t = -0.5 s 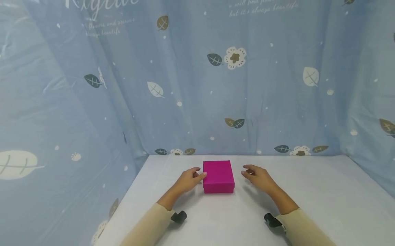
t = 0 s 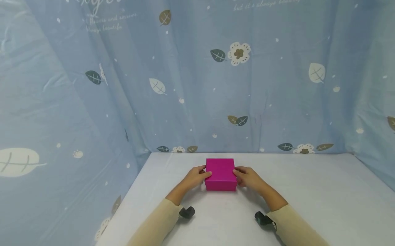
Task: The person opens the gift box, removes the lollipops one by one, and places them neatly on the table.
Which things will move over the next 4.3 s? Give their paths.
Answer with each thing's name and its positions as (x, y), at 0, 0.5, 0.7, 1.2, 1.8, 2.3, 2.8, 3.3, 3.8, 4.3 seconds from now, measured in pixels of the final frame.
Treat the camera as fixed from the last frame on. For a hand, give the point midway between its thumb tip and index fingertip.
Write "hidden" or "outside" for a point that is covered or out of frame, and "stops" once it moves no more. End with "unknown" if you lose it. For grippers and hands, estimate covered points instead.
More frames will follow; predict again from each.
magenta gift box lid: (221, 171) (221, 171) (222, 170) (222, 169) (222, 166) (221, 161) (217, 153) (210, 159) (197, 167) (182, 175)
left hand: (208, 170) (209, 171) (208, 171) (208, 169) (208, 165) (206, 156) (199, 150) (192, 155) (180, 165) (165, 175)
right hand: (233, 171) (233, 170) (234, 169) (234, 168) (234, 165) (235, 159) (233, 154) (227, 159) (211, 167) (194, 175)

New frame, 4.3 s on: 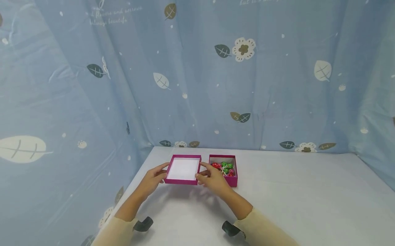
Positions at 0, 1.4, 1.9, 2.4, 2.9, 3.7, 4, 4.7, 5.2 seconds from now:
magenta gift box lid: (183, 169) (150, 192) stops
left hand: (166, 169) (134, 193) (134, 191) (164, 176) (198, 174) (209, 169) stops
right hand: (195, 170) (160, 198) (160, 201) (174, 199) (200, 193) (216, 168) (215, 164) (213, 166) (214, 162)

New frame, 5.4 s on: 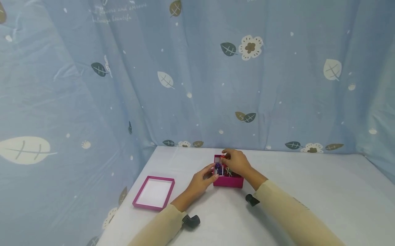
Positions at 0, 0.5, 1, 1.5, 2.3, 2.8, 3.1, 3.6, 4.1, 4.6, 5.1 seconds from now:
red lollipop: (224, 157) (238, 152) (252, 156) (254, 163) (254, 165) stops
right hand: (221, 157) (235, 151) (250, 154) (253, 161) (254, 164) (254, 165) (255, 165) (246, 162) (235, 158) (230, 164) (227, 165)

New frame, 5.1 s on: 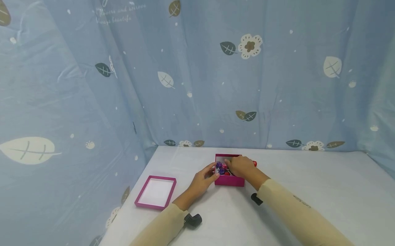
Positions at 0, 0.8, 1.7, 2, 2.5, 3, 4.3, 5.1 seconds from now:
green lollipop: hidden (229, 163) (233, 157) (235, 154) (240, 152) (247, 150) (263, 164) (263, 164)
right hand: (228, 163) (229, 165) (230, 157) (232, 154) (238, 151) (245, 149) (263, 163) (262, 165)

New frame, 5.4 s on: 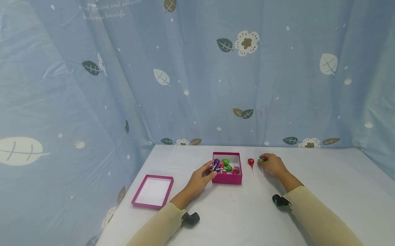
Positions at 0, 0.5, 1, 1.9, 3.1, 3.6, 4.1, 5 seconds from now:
green lollipop: (226, 162) (226, 162) (226, 162) (226, 162) hidden hidden (227, 156) (234, 153)
right hand: (260, 163) (262, 158) (249, 151) (225, 155) (220, 165) (221, 163) (224, 156) (232, 153)

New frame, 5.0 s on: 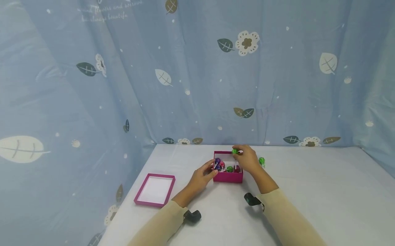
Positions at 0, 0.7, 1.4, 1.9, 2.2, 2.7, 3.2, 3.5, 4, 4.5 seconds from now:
green lollipop: (235, 152) (245, 153) (256, 155) (264, 156) (269, 157) (272, 160) stops
right hand: (233, 152) (243, 152) (255, 153) (264, 155) (268, 156) (270, 159) (272, 161) stops

